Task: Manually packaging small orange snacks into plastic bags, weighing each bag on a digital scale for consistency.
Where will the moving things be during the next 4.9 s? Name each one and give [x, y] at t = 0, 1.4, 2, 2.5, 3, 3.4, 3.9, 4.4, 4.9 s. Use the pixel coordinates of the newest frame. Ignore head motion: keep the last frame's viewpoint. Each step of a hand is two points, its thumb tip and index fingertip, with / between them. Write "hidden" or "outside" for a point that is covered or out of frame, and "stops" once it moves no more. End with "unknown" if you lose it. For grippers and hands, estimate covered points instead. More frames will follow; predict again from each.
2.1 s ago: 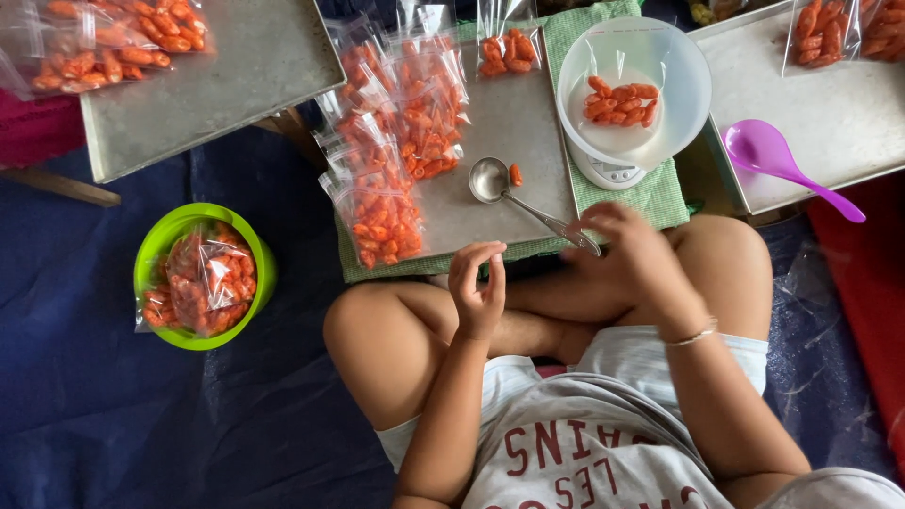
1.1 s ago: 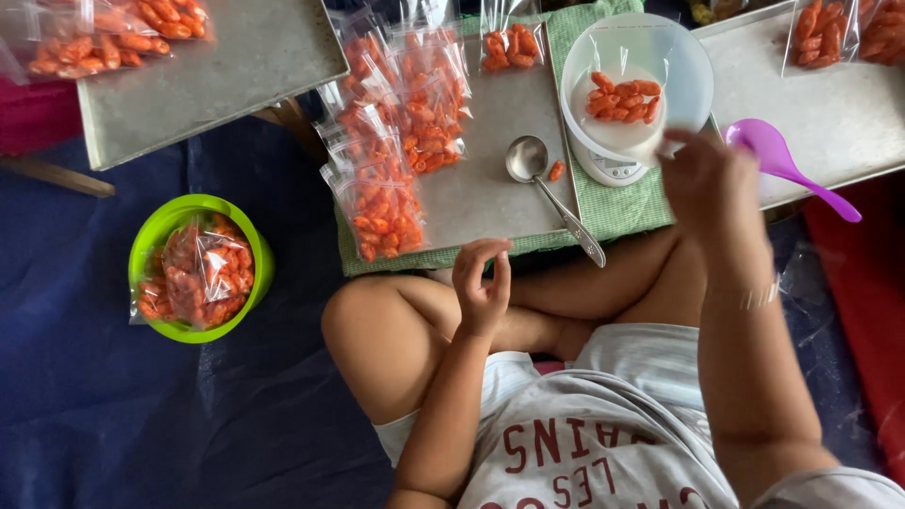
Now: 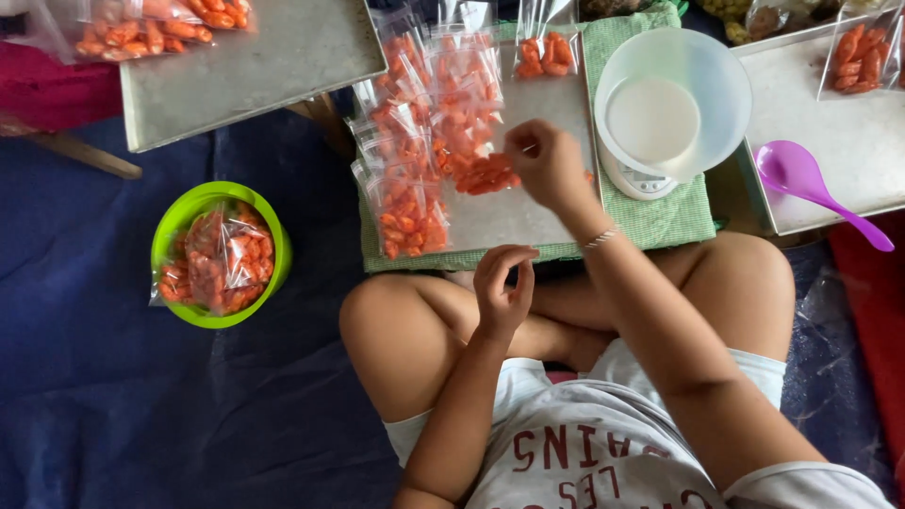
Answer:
metal spoon: [578, 203] [578, 203] [578, 203] [588, 200] [608, 207] [600, 194] [574, 224] [608, 170] [573, 211]
clear bag of orange snacks: [544, 51] [560, 43] [549, 276] [510, 254] [500, 241] [490, 246] [501, 243] [514, 250] [523, 251]
single orange snack: [588, 178] [588, 178] [588, 178] [588, 178] [565, 190] [544, 218] [527, 225] [550, 166] hidden
left hand: [526, 257]/[539, 253] [525, 258]/[503, 240] [561, 280]/[556, 248] [520, 256]/[509, 231] [492, 235]/[484, 216] [507, 257]/[487, 226] [501, 245]/[497, 224] [532, 276]/[517, 230] [541, 282]/[523, 231]
right hand: [510, 149]/[513, 140] [600, 58]/[596, 51] [607, 253]/[603, 235] [615, 244]/[614, 222] [632, 247]/[634, 230] [632, 227]/[626, 212] [616, 239]/[610, 228] [670, 213]/[661, 194] [642, 247]/[621, 223]

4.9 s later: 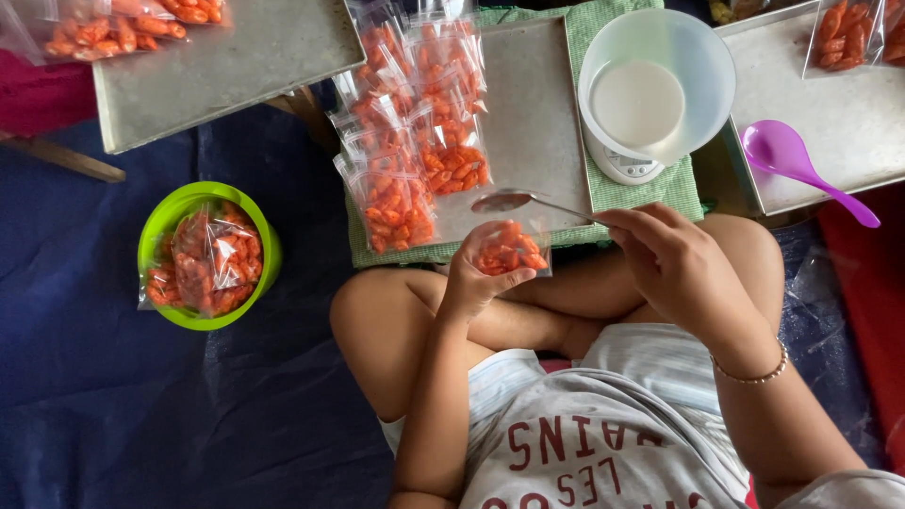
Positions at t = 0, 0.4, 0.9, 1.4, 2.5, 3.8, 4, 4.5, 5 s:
metal spoon: [554, 206] [568, 191] [547, 201] [555, 207] stops
clear bag of orange snacks: [509, 247] [496, 245] [519, 259] [657, 90] [646, 96] [646, 96] [646, 96] [647, 95] [556, 47]
left hand: [528, 278]/[508, 228] [489, 239]/[490, 224] [510, 238]/[513, 238] [496, 240]/[515, 222] [502, 239]/[518, 223] [503, 241]/[518, 223] stops
right hand: [624, 240]/[602, 217] [610, 227]/[603, 206] [556, 246]/[556, 216] [702, 55]/[707, 55] [802, 141]/[857, 111] [782, 150]/[826, 120] [735, 112]/[748, 92] [690, 54]/[691, 55] outside

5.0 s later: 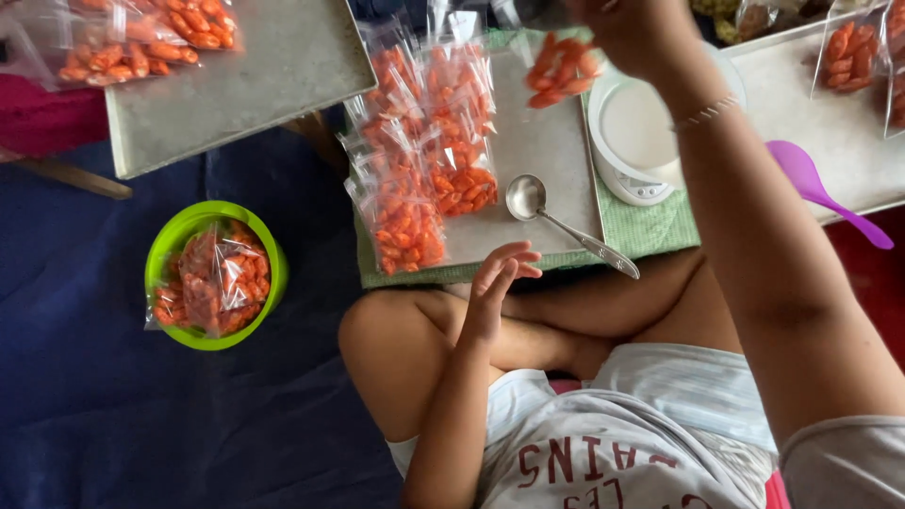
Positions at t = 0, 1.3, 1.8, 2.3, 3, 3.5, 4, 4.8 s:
clear bag of orange snacks: [561, 66] [536, 63] stops
clear bag of orange snacks: [898, 96] [898, 96] [898, 96] outside [862, 117] [570, 232] [562, 269] [567, 275]
left hand: [513, 264]/[527, 244] [542, 285]/[556, 257] [554, 297]/[565, 264] [558, 298]/[568, 265] [616, 299]/[614, 236] [566, 247]/[533, 198] [568, 259]/[556, 234] [561, 259]/[555, 246]
right hand: [565, 8]/[570, 20] outside [852, 134]/[876, 88] [881, 124]/outside [727, 221]/[809, 158] [536, 313]/[526, 272] [569, 260]/[576, 208] [559, 246]/[572, 243]

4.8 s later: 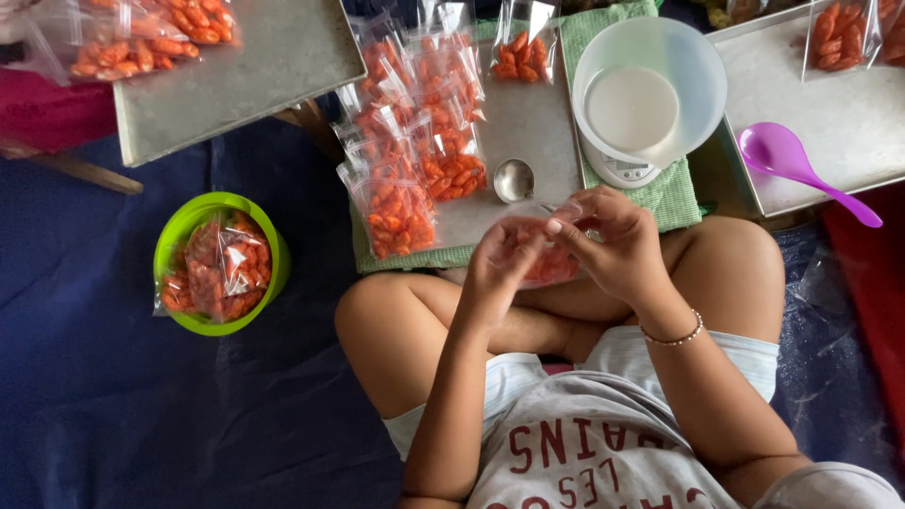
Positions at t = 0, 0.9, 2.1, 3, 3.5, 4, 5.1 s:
left hand: [547, 241]/[542, 229] [540, 224]/[541, 217] [559, 258]/[543, 218] [533, 228]/[528, 223] [501, 220]/[509, 208] [500, 217]/[505, 216] [549, 240]/[524, 216]
right hand: [544, 227]/[557, 225] [558, 229]/[566, 214] [560, 234]/[567, 216] [556, 235]/[561, 225] [572, 216]/[566, 193] [582, 211]/[578, 213] [569, 226]/[575, 215]

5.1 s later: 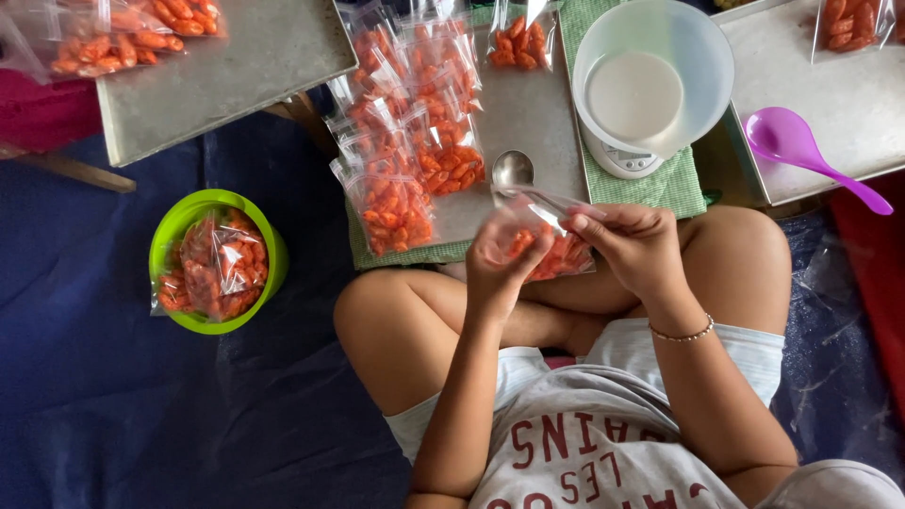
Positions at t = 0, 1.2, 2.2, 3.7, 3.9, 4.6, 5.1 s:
clear bag of orange snacks: [546, 246] [635, 85] [635, 85] [570, 231] [569, 226] [570, 220] [584, 229]
single orange snack: hidden hidden hidden [551, 217] [561, 197] [543, 172] [553, 182]
left hand: [548, 237]/[523, 212] [553, 260]/[551, 253] [554, 262]/[550, 253] [553, 221]/[546, 214] [555, 208]/[544, 199] [537, 193]/[536, 210] [552, 206]/[543, 211]
right hand: [569, 222]/[574, 211] [770, 99]/[866, 56] [711, 94]/[712, 82] [561, 232]/[571, 189] [565, 220]/[569, 188] [564, 181]/[571, 178] [587, 203]/[594, 195]

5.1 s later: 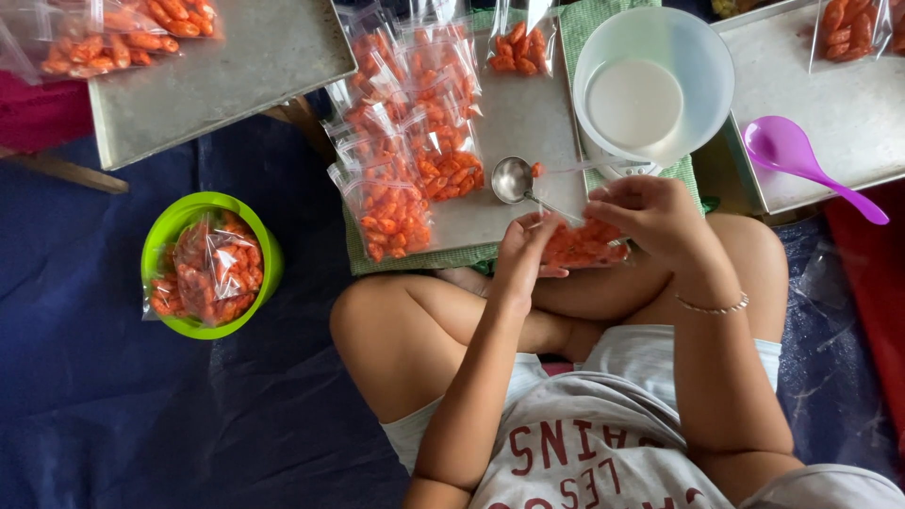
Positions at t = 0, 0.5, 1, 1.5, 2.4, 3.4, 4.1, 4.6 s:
clear bag of orange snacks: [583, 235] [656, 93] [644, 95] [644, 95] [644, 95] [626, 112] [297, 46] [199, 13]
left hand: [550, 212]/[541, 216] [557, 291]/[549, 272] [574, 295]/[569, 280] [574, 293]/[569, 280] [574, 296]/[570, 280] [560, 275]/[547, 269] [277, 64]/[266, 49] [182, 8]/outside
right hand: [585, 209]/[592, 201] [681, 66]/[699, 42] [749, 99]/[823, 48] [770, 140]/[825, 102] [735, 118]/[767, 85] [656, 148]/[641, 118] [622, 248]/[609, 223] [658, 232]/[653, 204]

